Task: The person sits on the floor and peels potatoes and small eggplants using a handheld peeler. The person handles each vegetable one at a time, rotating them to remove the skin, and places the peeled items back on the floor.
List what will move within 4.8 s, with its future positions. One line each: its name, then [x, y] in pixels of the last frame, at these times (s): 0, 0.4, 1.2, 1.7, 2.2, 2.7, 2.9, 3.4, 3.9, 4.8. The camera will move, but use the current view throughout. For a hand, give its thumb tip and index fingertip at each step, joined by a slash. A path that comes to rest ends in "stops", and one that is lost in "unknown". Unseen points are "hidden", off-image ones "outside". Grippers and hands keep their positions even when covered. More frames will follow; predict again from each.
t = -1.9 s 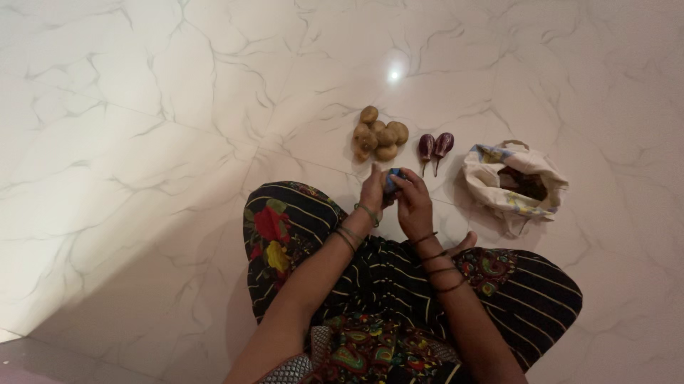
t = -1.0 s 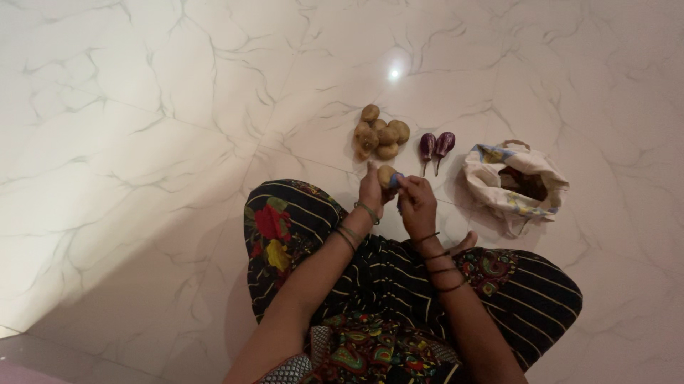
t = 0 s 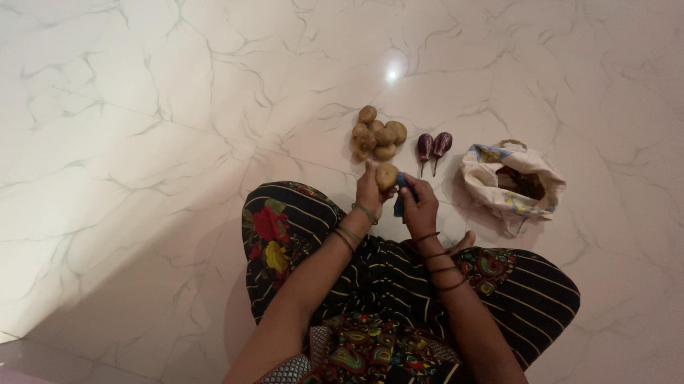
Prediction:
brown potato: [387, 176] [395, 181] [389, 181] [384, 181] [382, 182] [380, 182] [388, 187] [385, 184] [386, 191] [388, 186]
blue handheld peeler: [402, 188] [408, 194] [404, 189] [396, 185] [392, 186] [390, 186] [401, 184] [395, 182] [390, 189] [394, 205]
left hand: [369, 159]/[387, 169] [381, 163]/[397, 174] [377, 163]/[390, 175] [374, 164]/[387, 178] [368, 160]/[391, 177] [358, 159]/[387, 174] [366, 163]/[393, 179] [363, 163]/[389, 177] [373, 161]/[388, 188] [379, 164]/[388, 181]
right hand: [404, 189]/[404, 174] [412, 186]/[410, 175] [406, 188]/[405, 176] [401, 191]/[399, 179] [401, 192]/[398, 181] [398, 194]/[394, 181] [405, 190]/[402, 177] [402, 188]/[398, 175] [399, 194]/[391, 181] [395, 196]/[391, 183]

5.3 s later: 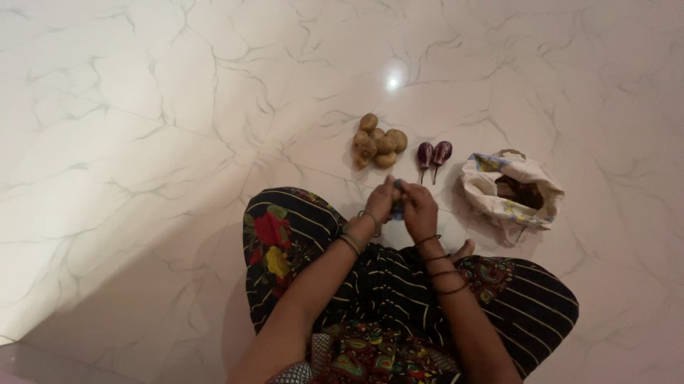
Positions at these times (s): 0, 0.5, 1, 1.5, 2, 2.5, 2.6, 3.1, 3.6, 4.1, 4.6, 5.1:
brown potato: [395, 194] [393, 196] [394, 197] [397, 197] [397, 199] [398, 195] [390, 190] [390, 193] [384, 184] [398, 191] [398, 193] [401, 198]
left hand: [389, 173]/[395, 196] [388, 173]/[394, 199] [390, 178]/[394, 199] [392, 179]/[399, 199] [388, 177]/[395, 200] [386, 175]/[396, 196] [377, 171]/[393, 187] [380, 175]/[394, 192] [366, 167]/[388, 180] [381, 172]/[398, 194] [383, 171]/[397, 192] [387, 174]/[399, 196]

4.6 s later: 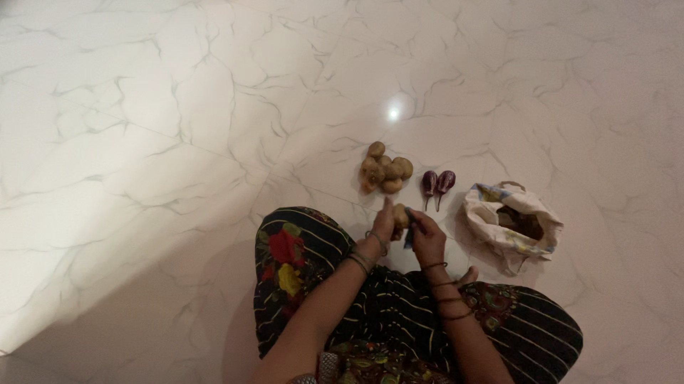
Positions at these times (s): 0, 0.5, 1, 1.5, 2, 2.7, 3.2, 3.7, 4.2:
brown potato: [401, 215] [403, 220] [401, 229] [402, 230] [397, 227] [404, 225] [400, 223] [395, 222] [392, 214]
blue handheld peeler: [409, 227] [412, 227] [405, 218] [406, 221] [400, 220] [402, 218] [405, 217] [402, 217] [396, 214]
left hand: [386, 195]/[399, 215] [390, 198]/[401, 219] [393, 199]/[397, 229] [395, 201]/[397, 235] [387, 199]/[399, 227] [397, 199]/[400, 233] [398, 199]/[397, 215] [387, 197]/[397, 224] [379, 192]/[395, 217]
right hand: [414, 223]/[411, 210] [416, 223]/[413, 209] [413, 223]/[406, 214] [412, 225]/[405, 216] [409, 225]/[401, 215] [414, 219]/[407, 210] [411, 223]/[406, 210] [408, 222]/[402, 210] [401, 221]/[397, 213]

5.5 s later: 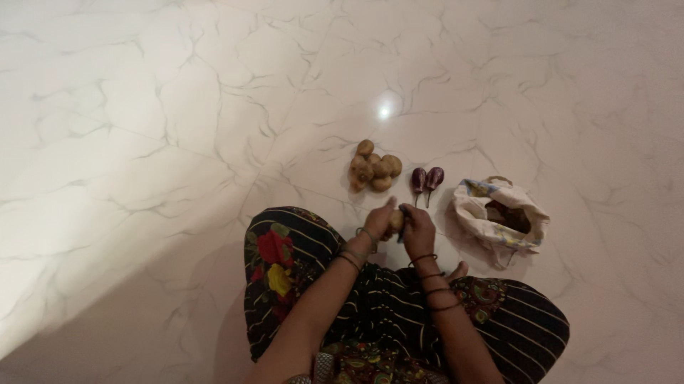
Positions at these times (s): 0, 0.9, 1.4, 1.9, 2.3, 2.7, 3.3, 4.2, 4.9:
brown potato: [397, 220] [382, 210] [384, 213] [378, 207] [391, 220] [389, 216] [393, 203] [392, 198] [388, 195]
blue handheld peeler: [403, 219] [387, 211] [386, 209] [383, 210] [395, 213] [400, 223] [394, 197] [399, 197] [402, 196]
left hand: [393, 196]/[396, 219] [368, 190]/[386, 211] [372, 193]/[384, 213] [364, 191]/[380, 206] [383, 196]/[395, 217] [376, 192]/[385, 217] [385, 178]/[396, 198] [379, 178]/[392, 195] [370, 179]/[392, 189]
right hand: [408, 217]/[404, 204] [394, 226]/[387, 210] [394, 223]/[388, 208] [386, 224]/[384, 208] [402, 217]/[395, 205] [404, 218]/[401, 206] [404, 211]/[399, 196] [406, 206]/[402, 193] [407, 204]/[406, 194]

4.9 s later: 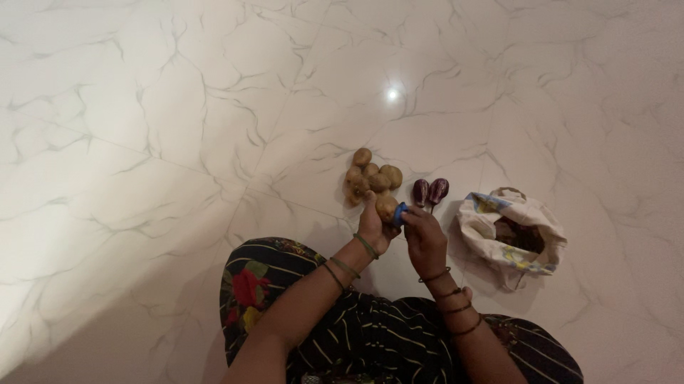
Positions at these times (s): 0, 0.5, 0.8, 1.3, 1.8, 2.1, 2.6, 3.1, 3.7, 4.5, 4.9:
brown potato: [387, 207] [388, 206] [398, 219] [394, 220] [390, 221] [395, 219] [405, 226] [405, 220] [406, 219] [394, 210] [389, 202]
blue handheld peeler: [401, 214] [396, 218] [407, 213] [404, 215] [392, 216] [408, 217] [413, 214] [416, 213] [412, 211] [398, 215] [395, 212]
left hand: [367, 190]/[392, 200] [375, 188]/[393, 199] [391, 195]/[404, 213] [373, 188]/[394, 216] [385, 196]/[394, 217] [380, 188]/[393, 215] [401, 197]/[399, 229] [396, 194]/[401, 219] [398, 199]/[401, 212] [387, 195]/[396, 204] [377, 189]/[390, 197]
right hand: [406, 222]/[404, 213] [401, 226]/[399, 219] [411, 219]/[405, 208] [413, 218]/[408, 206] [402, 225]/[396, 219] [412, 217]/[410, 207] [419, 216]/[412, 205] [420, 214]/[416, 204] [419, 214]/[415, 201] [407, 220]/[402, 211] [404, 224]/[398, 213]

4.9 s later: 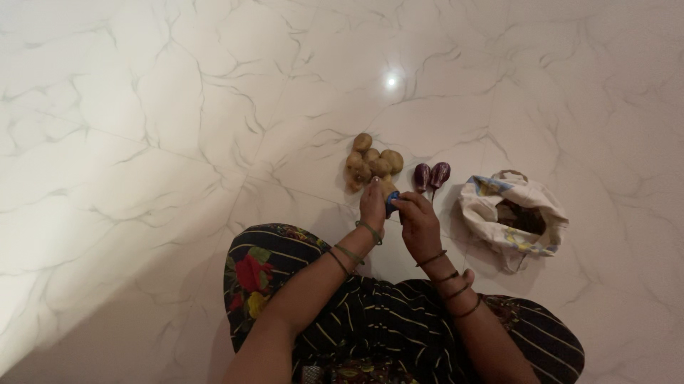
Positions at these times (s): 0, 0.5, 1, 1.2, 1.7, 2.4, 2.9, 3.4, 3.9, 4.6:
brown potato: [387, 192] [389, 191] [387, 192] [400, 205] [398, 202] [394, 204] [396, 201] [395, 202] [393, 200] [388, 199]
blue handheld peeler: [392, 202] [392, 205] [392, 202] [409, 199] [404, 202] [404, 199] [407, 195] [407, 197] [405, 195] [392, 194]
left hand: [374, 179]/[388, 186] [375, 176]/[387, 180] [377, 179]/[389, 189] [392, 184]/[402, 195] [390, 180]/[407, 197] [377, 178]/[398, 194] [376, 178]/[399, 193] [377, 178]/[402, 191] [370, 176]/[400, 188] [380, 178]/[390, 193]
right hand: [402, 213]/[396, 203] [404, 215]/[396, 205] [403, 212]/[397, 201] [415, 200]/[413, 190] [411, 208]/[410, 198] [409, 207]/[408, 196] [412, 203]/[411, 191] [413, 206]/[411, 194] [410, 203]/[408, 193] [398, 209]/[392, 194]

